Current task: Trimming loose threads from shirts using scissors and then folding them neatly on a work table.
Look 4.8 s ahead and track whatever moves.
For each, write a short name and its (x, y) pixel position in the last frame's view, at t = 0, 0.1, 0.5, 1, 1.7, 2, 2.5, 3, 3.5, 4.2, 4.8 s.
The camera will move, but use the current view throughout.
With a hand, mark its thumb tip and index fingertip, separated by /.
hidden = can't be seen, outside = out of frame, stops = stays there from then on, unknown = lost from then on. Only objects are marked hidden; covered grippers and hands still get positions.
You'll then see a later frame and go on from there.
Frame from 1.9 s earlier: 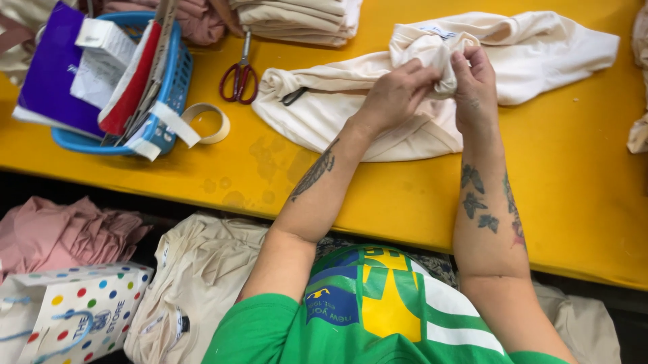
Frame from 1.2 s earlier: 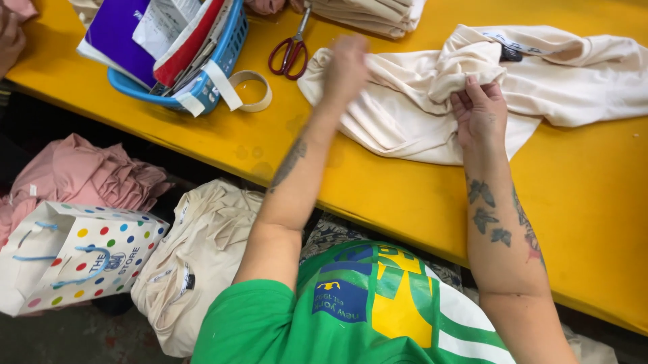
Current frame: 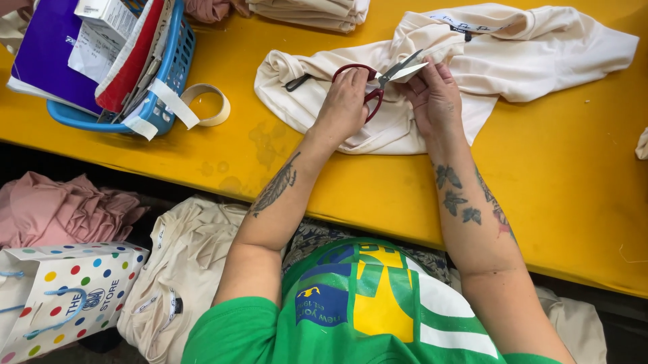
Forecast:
left hand: (359, 104)/(368, 83) (359, 104)/(368, 82) (361, 102)/(373, 82) (362, 105)/(369, 91) (358, 105)/(366, 88) (358, 102)/(364, 67) (354, 84)/(363, 64) (358, 101)/(366, 68) (359, 105)/(369, 77) (361, 107)/(370, 83) (363, 106)/(371, 87)
right hand: (426, 58)/(423, 61) (428, 59)/(423, 57) (424, 61)/(421, 62) (422, 60)/(417, 58) (417, 61)/(411, 63) (439, 55)/(434, 49) (436, 57)/(433, 49) (449, 52)/(446, 44) (454, 49)/(449, 43) (449, 51)/(447, 47) (442, 53)/(441, 43)

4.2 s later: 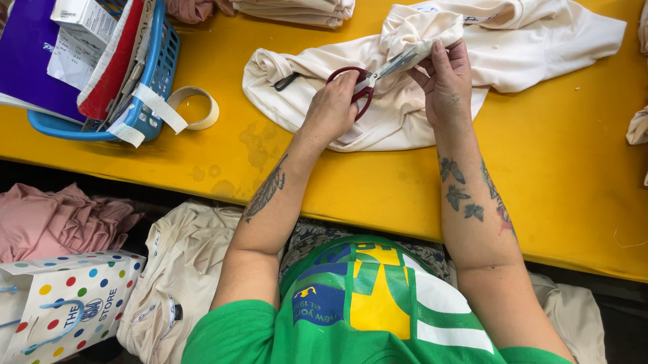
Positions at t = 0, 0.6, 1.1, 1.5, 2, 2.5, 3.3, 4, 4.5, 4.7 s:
cream FUBU t-shirt: (433, 66) (429, 67) (438, 64) (421, 84) (392, 89) (391, 82) (402, 85) (401, 86) (384, 90) (379, 92)
red-handled scissors: (370, 81) (370, 81) (228, 37) (212, 49) stops
left hand: (351, 103)/(359, 79) (353, 102)/(360, 82) (233, 46)/(213, 28) (361, 102)/(371, 89) (412, 75)/(425, 56) (420, 67)/(419, 69) (365, 31)/(366, 20) (367, 35)/(370, 38) (370, 46)/(371, 45) (357, 61)/(367, 61)
right hand: (437, 43)/(435, 39) (430, 45)/(428, 35) (386, 70)/(380, 60) (480, 51)/(497, 12) (459, 43)/(449, 50) (446, 59)/(435, 34) (529, 51)/(540, 42) (539, 33)/(543, 36) (389, 73)/(395, 44) (380, 80)/(378, 69)

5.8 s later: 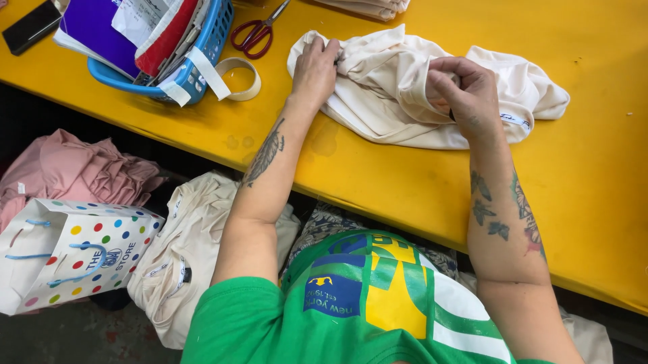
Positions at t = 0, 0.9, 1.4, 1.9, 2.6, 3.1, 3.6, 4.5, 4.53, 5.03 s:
cream FUBU t-shirt: (415, 91) (424, 89) (420, 87) (420, 88) (418, 88) (423, 91) stops
black thread snips: hidden (326, 149) (339, 153) (352, 130) (375, 68) (414, 70) (440, 66) stops
left hand: (326, 64)/(333, 53) (332, 95)/(321, 78) (338, 157)/(341, 135) (353, 120)/(354, 120) (391, 66)/(391, 60) (435, 70)/(440, 66) (435, 79)/(450, 40) stops
right hand: (431, 74)/(428, 69) (455, 60)/(477, 53) (451, 59)/(461, 44) (439, 68)/(452, 46) (427, 74)/(435, 56) (437, 72)/(460, 42) (452, 66)/(472, 30) (448, 69)/(468, 31) stops

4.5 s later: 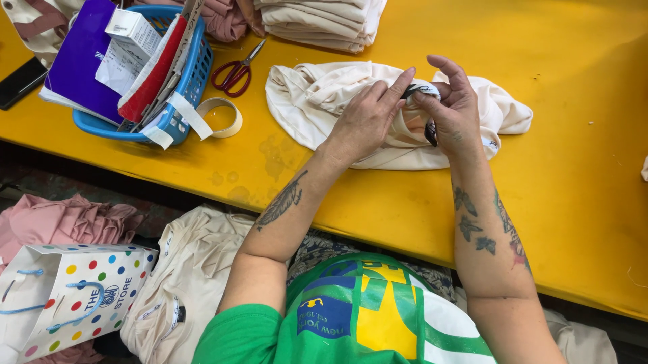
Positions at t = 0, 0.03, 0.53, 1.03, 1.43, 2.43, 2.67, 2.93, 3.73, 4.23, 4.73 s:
cream FUBU t-shirt: (400, 116) (401, 116) (400, 116) (398, 116) (397, 115) (494, 118) (470, 115) (462, 113) (436, 103) (442, 66) (437, 83)
black thread snips: (410, 91) (411, 91) (412, 91) (405, 91) (400, 86) (408, 133) (410, 141) (411, 150) (295, 68) (277, 58) (287, 92)
left hand: (402, 105)/(411, 70) (402, 105)/(411, 70) (402, 104)/(412, 71) (399, 106)/(409, 71) (398, 97)/(407, 69) (387, 66)/(396, 54) (389, 102)/(403, 87) (418, 157)/(423, 140) (306, 67)/(306, 70) (291, 15)/(283, 17) (275, 52)/(278, 48)

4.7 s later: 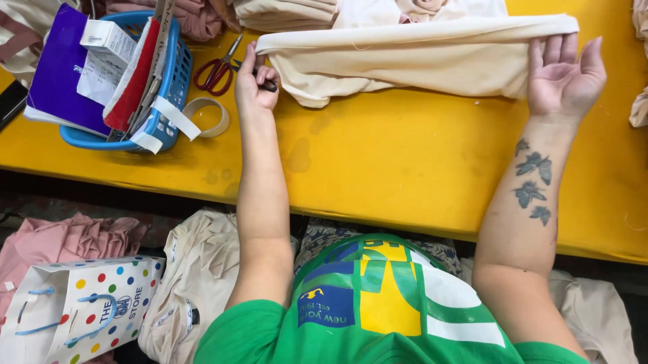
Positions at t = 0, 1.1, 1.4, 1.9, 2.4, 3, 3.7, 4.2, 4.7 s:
cream FUBU t-shirt: (415, 56) (405, 58) (399, 52) (405, 48) (405, 52) (432, 66) (411, 132) (442, 95) (410, 103)
black thread snips: (267, 85) (298, 62) (413, 77) (412, 70) (419, 77) (340, 83) (285, 71) (238, 11) (227, 74)
left hand: (249, 45)/(252, 41) (314, 61)/(293, 33) (412, 92)/(409, 55) (412, 84)/(411, 57) (418, 87)/(414, 65) (345, 90)/(339, 84) (302, 74)/(298, 77) (205, 23)/(195, 16) (256, 68)/(256, 51)
right hand: (600, 38)/(582, 27) (482, 49)/(521, 16) (441, 59)/(485, 29) (436, 61)/(488, 28) (441, 64)/(486, 39) (523, 94)/(522, 67) (539, 57)/(571, 37) (616, 28)/(637, 6) (620, 91)/(635, 65)

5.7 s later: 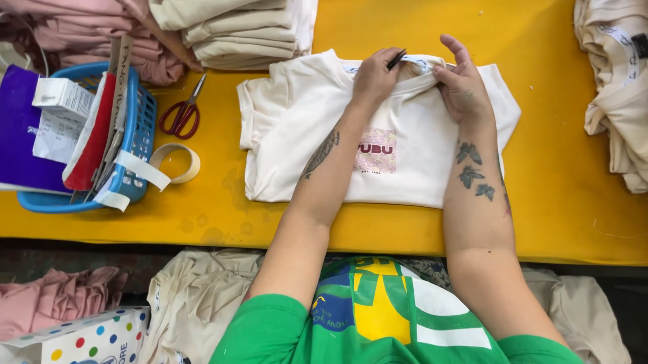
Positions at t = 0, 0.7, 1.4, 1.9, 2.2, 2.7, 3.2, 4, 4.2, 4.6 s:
black thread snips: (396, 60) (406, 80) (389, 88) (394, 90) (391, 89) (392, 92) (365, 74) (388, 90) stops
left hand: (404, 60)/(406, 52) (401, 87)/(403, 76) (395, 98)/(404, 57) (391, 100)/(409, 55) (390, 99)/(406, 53) (388, 98)/(412, 58) (378, 84)/(371, 63) (394, 98)/(389, 91) (394, 99)/(386, 96) (395, 95)/(393, 90)
right hand: (433, 68)/(442, 37) (410, 77)/(417, 42) (409, 74)/(409, 52) (406, 76)/(404, 54) (407, 77)/(405, 54) (405, 80)/(399, 59) (404, 75)/(403, 57) (405, 80)/(406, 52) (404, 81)/(404, 55) (405, 79)/(402, 56)

